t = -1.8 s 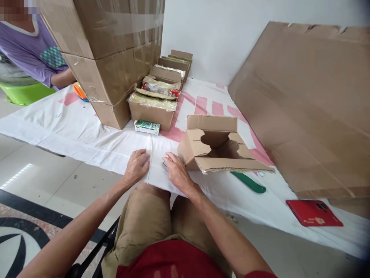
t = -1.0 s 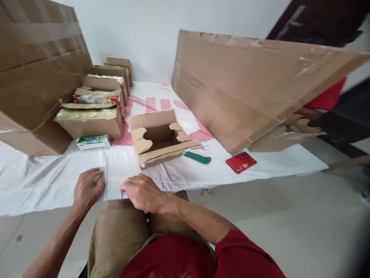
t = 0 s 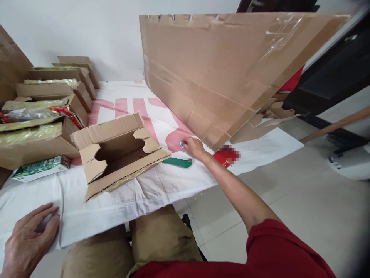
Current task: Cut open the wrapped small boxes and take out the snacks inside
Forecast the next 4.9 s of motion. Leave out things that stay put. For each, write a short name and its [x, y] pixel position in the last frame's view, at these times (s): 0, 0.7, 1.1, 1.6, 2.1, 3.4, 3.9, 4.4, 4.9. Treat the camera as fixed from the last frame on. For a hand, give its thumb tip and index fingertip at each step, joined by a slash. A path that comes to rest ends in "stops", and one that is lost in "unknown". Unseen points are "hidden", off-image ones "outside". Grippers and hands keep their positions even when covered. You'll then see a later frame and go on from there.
empty cardboard box with yellow taped flap: [119, 157] [123, 153] [102, 160] outside [0, 184] [7, 171] [11, 177] [0, 179] [0, 179]
green utility knife: [177, 162] [177, 162] [177, 162] [177, 162] [177, 162] [177, 162] [177, 162] [177, 162] [166, 162]
right hand: [185, 145]/[181, 142] [154, 159]/[152, 138] [138, 156]/[142, 151] [49, 196]/[53, 168] [72, 204]/[65, 180] [79, 200]/[69, 176] [82, 194]/[71, 177] [84, 191]/[73, 180] [175, 165]/[170, 157]

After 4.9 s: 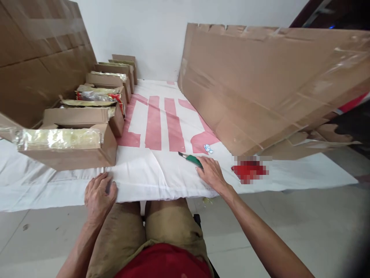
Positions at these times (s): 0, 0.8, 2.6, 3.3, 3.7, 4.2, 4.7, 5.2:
green utility knife: [194, 161] [216, 167] stops
right hand: [199, 166]/[195, 158] [196, 156]/[190, 155] [254, 189]/[247, 189] [248, 193]/[240, 190] [251, 188]/[250, 193] [198, 176]/[194, 172] [137, 173]/[136, 159] [136, 173]/[137, 159]

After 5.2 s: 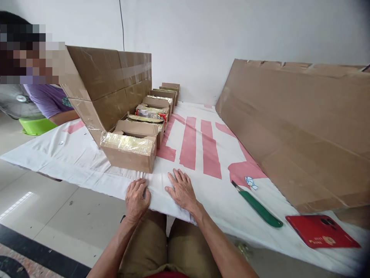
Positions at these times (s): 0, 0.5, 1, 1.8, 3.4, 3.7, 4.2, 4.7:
tape-wrapped cardboard snack box: hidden hidden [59, 101] [59, 101] [100, 182] [168, 185] [188, 183] [188, 184]
left hand: [145, 188]/[149, 186] [145, 188]/[149, 187] [146, 187]/[150, 186] [115, 176]/[120, 174] [70, 195]/[75, 192] [139, 191]/[139, 183] [159, 203]/[156, 188] [139, 164]/[123, 154]
right hand: [166, 187]/[168, 174] [172, 183]/[169, 176] [174, 155]/[171, 157] [159, 181]/[156, 182] [146, 216]/[139, 195] [199, 220]/[197, 205] [212, 221]/[213, 207] [213, 222]/[215, 210]

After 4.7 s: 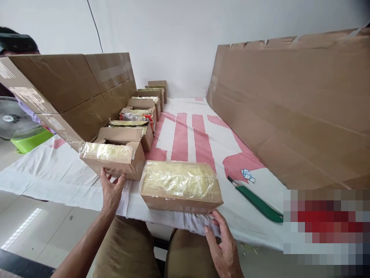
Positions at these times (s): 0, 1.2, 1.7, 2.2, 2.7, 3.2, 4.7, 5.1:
tape-wrapped cardboard snack box: [180, 186] hidden [166, 186] [175, 188] [190, 192] [194, 193] [190, 192] [188, 193]
green utility knife: [257, 202] [257, 202] [257, 202] [247, 196] [270, 195] [200, 183] [239, 190] [267, 205]

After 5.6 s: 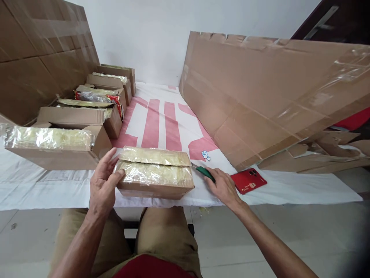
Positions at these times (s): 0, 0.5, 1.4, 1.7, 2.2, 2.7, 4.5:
empty cardboard box with yellow taped flap: [61, 143] [61, 143] [61, 143] [61, 143] [61, 143] [61, 143] [80, 130]
tape-wrapped cardboard snack box: [154, 173] [152, 173] [152, 176] [152, 175] [155, 166] [159, 165] [156, 159]
green utility knife: [205, 172] [206, 175] [209, 183] stops
left hand: [123, 168]/[115, 150] [122, 181]/[118, 167] [122, 186]/[118, 180] [122, 184]/[118, 183] [123, 182]/[120, 181] [131, 184]/[121, 171] [105, 149]/[74, 142]
right hand: [206, 175]/[203, 168] [191, 181]/[188, 169] [194, 187]/[187, 190] [194, 196]/[185, 187] [166, 161]/[162, 145] [167, 154]/[161, 145] [164, 152]/[161, 149]

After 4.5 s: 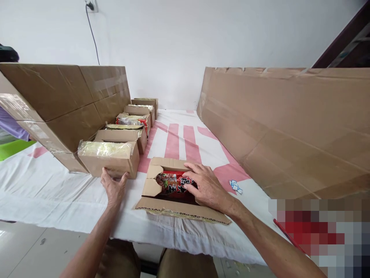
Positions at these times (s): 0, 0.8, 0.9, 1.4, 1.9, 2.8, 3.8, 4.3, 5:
empty cardboard box with yellow taped flap: [110, 156] [112, 146] stops
tape-wrapped cardboard snack box: [176, 190] [175, 187] [177, 188] [179, 188] [175, 187] [176, 186] [176, 206] stops
red snack packet: [175, 183] [175, 183] [175, 183] [175, 183] [169, 185] [171, 182] [143, 146] [130, 125] [64, 75]
left hand: [127, 173]/[103, 166] [137, 171]/[129, 163] [141, 176]/[138, 163] [150, 198]/[160, 182] [150, 197]/[156, 171] [159, 194]/[153, 163] [133, 165]/[129, 149] [94, 137]/[99, 120] [11, 112]/[37, 95]
right hand: [185, 183]/[181, 178] [186, 183]/[180, 175] [187, 184]/[180, 176] [181, 174]/[179, 175] [178, 175]/[175, 178] [182, 175]/[179, 177] [188, 155]/[181, 131] [170, 139]/[169, 132] [136, 113]/[153, 107]

